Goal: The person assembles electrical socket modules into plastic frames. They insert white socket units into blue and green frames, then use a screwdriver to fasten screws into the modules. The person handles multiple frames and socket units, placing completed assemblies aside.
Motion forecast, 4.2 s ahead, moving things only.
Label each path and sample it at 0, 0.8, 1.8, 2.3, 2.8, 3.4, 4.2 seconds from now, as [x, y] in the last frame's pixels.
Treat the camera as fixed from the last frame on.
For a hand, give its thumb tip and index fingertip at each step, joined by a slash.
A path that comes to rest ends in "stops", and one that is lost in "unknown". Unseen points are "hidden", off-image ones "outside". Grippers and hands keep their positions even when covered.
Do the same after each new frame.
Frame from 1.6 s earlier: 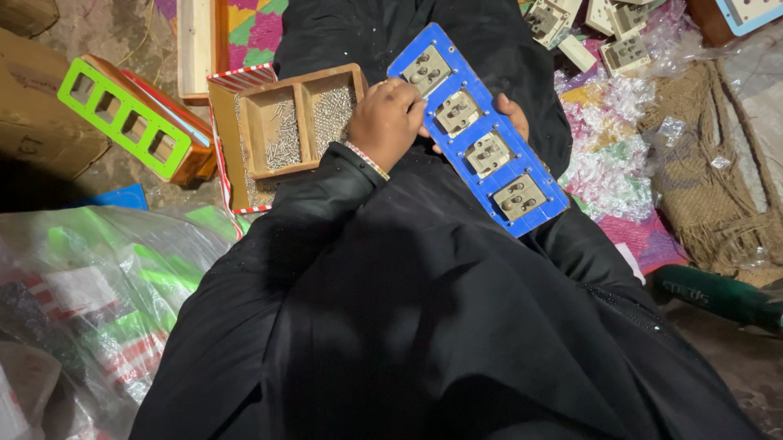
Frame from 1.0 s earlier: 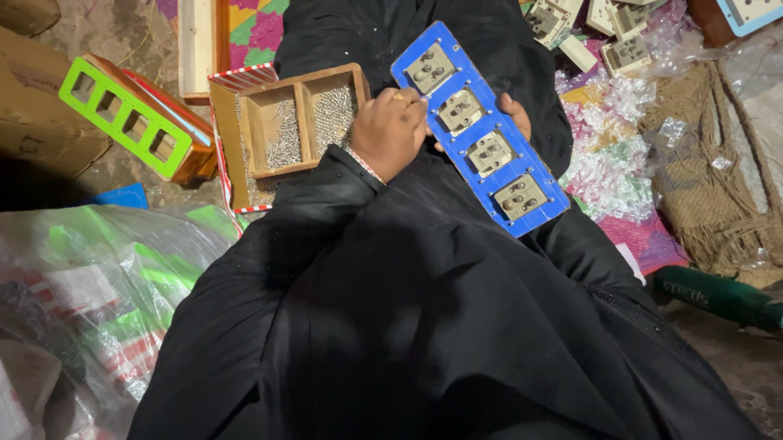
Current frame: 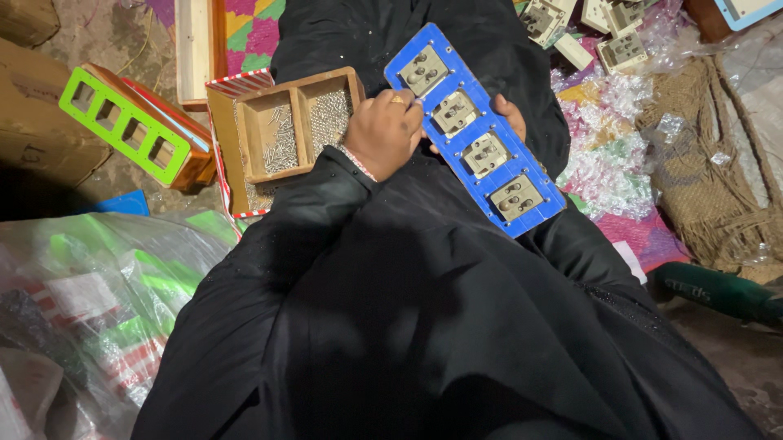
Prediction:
blue frame fitted with socket modules: [475, 130] [475, 130] [469, 130] [455, 130] [453, 129] [455, 129] [420, 134]
left hand: [420, 124]/[418, 109] [423, 103]/[414, 103] [409, 105]/[411, 90] [409, 106]/[403, 94] [410, 108]/[401, 98] [409, 103]/[402, 96] [396, 104]/[388, 85]
right hand: [502, 95]/[441, 108] [503, 96]/[442, 116] [504, 93]/[429, 107] [500, 93]/[431, 114] [497, 89]/[431, 110] [499, 89]/[431, 112] [473, 97]/[422, 116]

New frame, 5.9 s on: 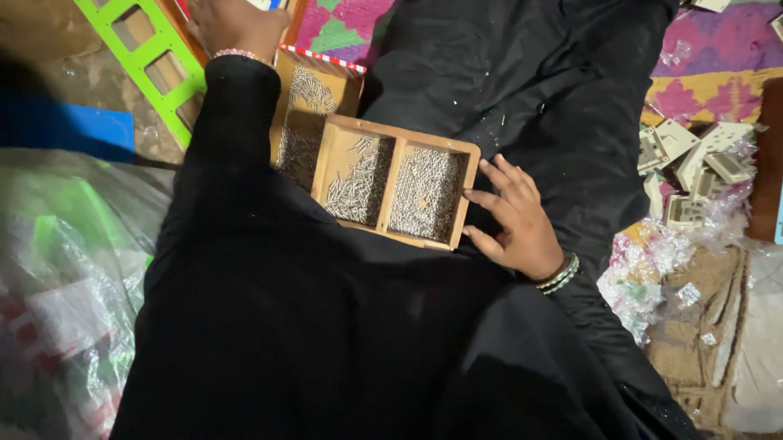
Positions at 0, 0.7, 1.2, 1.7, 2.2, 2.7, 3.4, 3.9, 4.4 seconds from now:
green four-slot plastic frame: [147, 55] [147, 55] [147, 55] [147, 55] [147, 55] [141, 53] [144, 46] [118, 25] [313, 27]
long wooden switchboard box: [168, 53] [168, 53] [168, 53] [168, 53] [168, 53] [176, 58] [177, 50] [142, 29] [309, 18]
two-compartment wooden screw tray: [395, 182] [385, 188] [388, 191] [388, 174] [386, 136] stops
right hand: [466, 231]/[469, 194] [458, 225]/[459, 191] [465, 226]/[463, 189] [472, 228]/[470, 185] [456, 192]/[467, 147] [455, 195]/[466, 146] [457, 192]/[469, 144] [459, 193]/[471, 146] [554, 178]/[581, 133]

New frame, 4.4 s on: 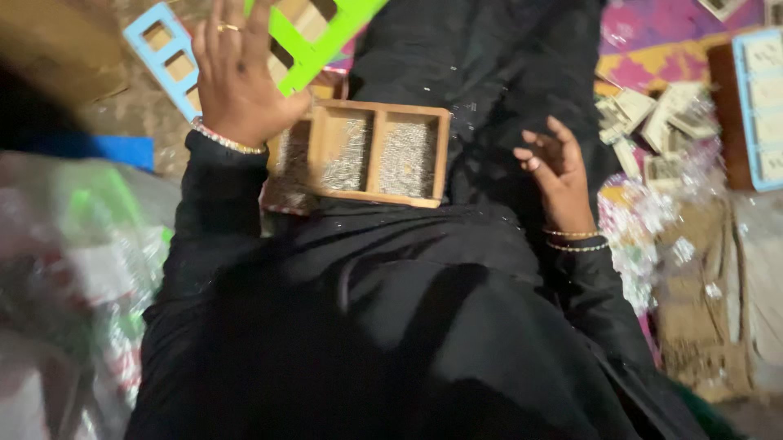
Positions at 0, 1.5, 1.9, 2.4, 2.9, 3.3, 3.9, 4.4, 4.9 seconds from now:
green four-slot plastic frame: [312, 31] [722, 214] [658, 237] [618, 234] [617, 238] [637, 239] [592, 234] [570, 185] [570, 182]
long wooden switchboard box: [308, 24] outside [687, 271] [640, 264] [668, 282] [707, 309] [707, 309] [619, 240] [618, 231]
left hand: [295, 85]/[261, 0] [527, 262]/[582, 250] [511, 262]/[545, 246] [509, 256]/[521, 233] [506, 254]/[512, 233] [503, 254]/[512, 233] [508, 218]/[513, 216] [492, 188]/[496, 190] [492, 186]/[497, 191]
right hand: [531, 160]/[549, 119] outside [714, 296]/[711, 294] [646, 284]/[652, 288] [579, 244]/[631, 220] [606, 245]/[665, 227] [573, 261]/[614, 221] [610, 229]/[665, 213] [580, 243]/[639, 215]

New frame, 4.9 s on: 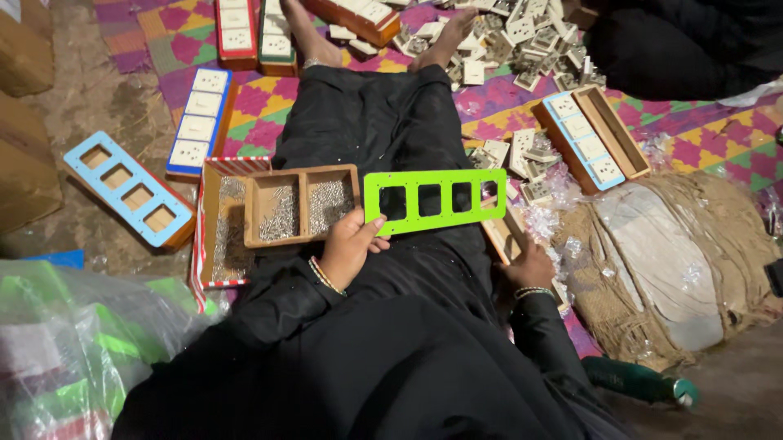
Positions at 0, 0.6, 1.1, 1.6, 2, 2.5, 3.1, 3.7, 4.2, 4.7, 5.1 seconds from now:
green four-slot plastic frame: [434, 200] [426, 184] [431, 189] [434, 178] [444, 191] [440, 190] [438, 188] [443, 165] stops
long wooden switchboard box: [514, 244] [505, 261] [488, 252] [502, 262] stops
left hand: [379, 219]/[387, 223] [364, 213]/[372, 213] [370, 212]/[377, 211] [378, 205]/[385, 204] [385, 210]/[394, 209] [386, 211]/[392, 210] [391, 194]/[394, 193] [400, 185]/[399, 167] [382, 180]/[380, 167] [383, 181]/[380, 169] [394, 182]/[394, 166]
right hand: [496, 267]/[529, 231] [482, 248]/[479, 229] [471, 249]/[469, 239] [516, 206]/[519, 204] [524, 168]/[529, 155] [518, 149]/[529, 137] [486, 179]/[485, 178] [508, 162]/[509, 164] unknown

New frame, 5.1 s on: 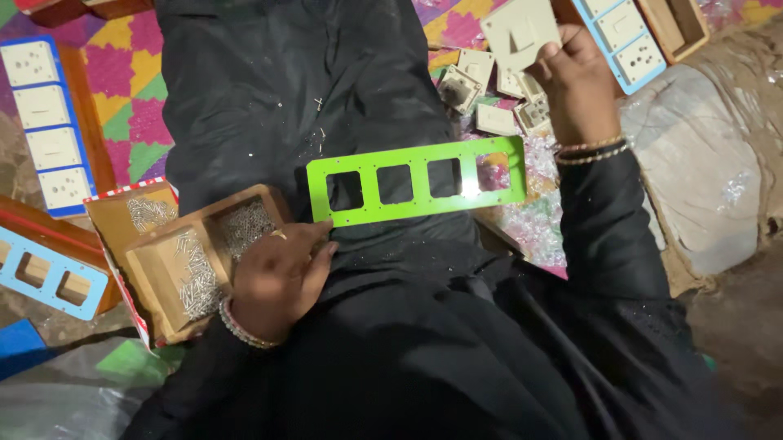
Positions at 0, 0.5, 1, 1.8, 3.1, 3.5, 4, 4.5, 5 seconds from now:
red-and-white striped cardboard screw box: [132, 248] [132, 248] [132, 248] [154, 268] [147, 261] [111, 232] [98, 168] [115, 182] [115, 182]
white square switch module: [521, 33] [418, 177] [347, 302] [381, 229] [386, 220] [389, 236] [367, 269] [380, 265] [388, 245]
left hand: [333, 246]/[326, 225] [335, 293]/[314, 257] [310, 344]/[306, 317] [190, 315]/[189, 302] [147, 250]/[130, 250] [165, 236]/[148, 228] [178, 216]/[171, 207] [215, 219]/[207, 213] [199, 253]/[190, 248]
right hand: [546, 45]/[545, 42] [453, 193]/[443, 181] [377, 277]/[372, 264] [400, 235]/[391, 226] [407, 228]/[394, 217] [410, 246]/[399, 235] [392, 282]/[395, 271] [404, 280]/[407, 268] [410, 259]/[412, 250]

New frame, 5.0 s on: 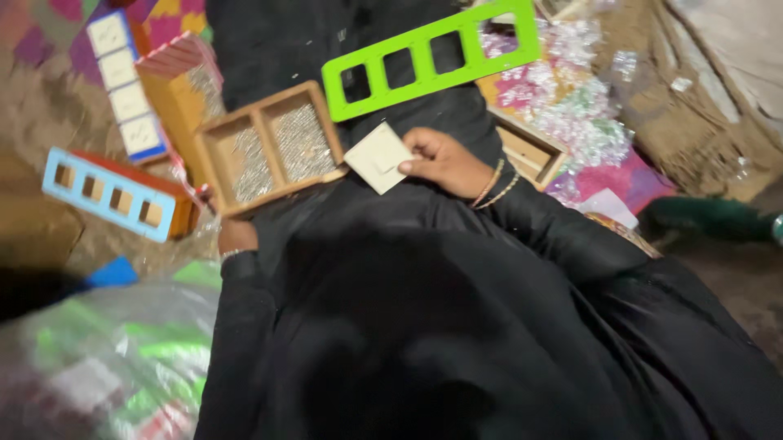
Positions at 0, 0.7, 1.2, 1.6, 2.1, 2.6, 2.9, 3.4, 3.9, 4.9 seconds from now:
white square switch module: [380, 158] [377, 140] [376, 153] [372, 153] [373, 145] [379, 140] [386, 141] [382, 144] [383, 143] [401, 126]
small yellow-handled screwdriver: hidden [298, 185] [350, 164] [354, 168] [351, 166] [352, 164] [358, 163] [360, 163] [362, 153] [352, 161]
left hand: [251, 215]/[245, 213] [296, 202]/[289, 176] [351, 180]/[346, 165] [357, 174]/[351, 167] [357, 173]/[351, 162] [354, 174]/[344, 162] [358, 173]/[348, 170] [362, 168]/[354, 164] [366, 166]/[351, 163] [357, 170]/[344, 170]
right hand: [401, 169]/[403, 162] [393, 149]/[400, 146] [389, 167]/[399, 157] [384, 172]/[390, 158] [384, 163]/[394, 145] [381, 162]/[376, 126] [384, 163]/[382, 128] [387, 163]/[385, 128] [385, 161]/[382, 130] [398, 140]/[397, 120]

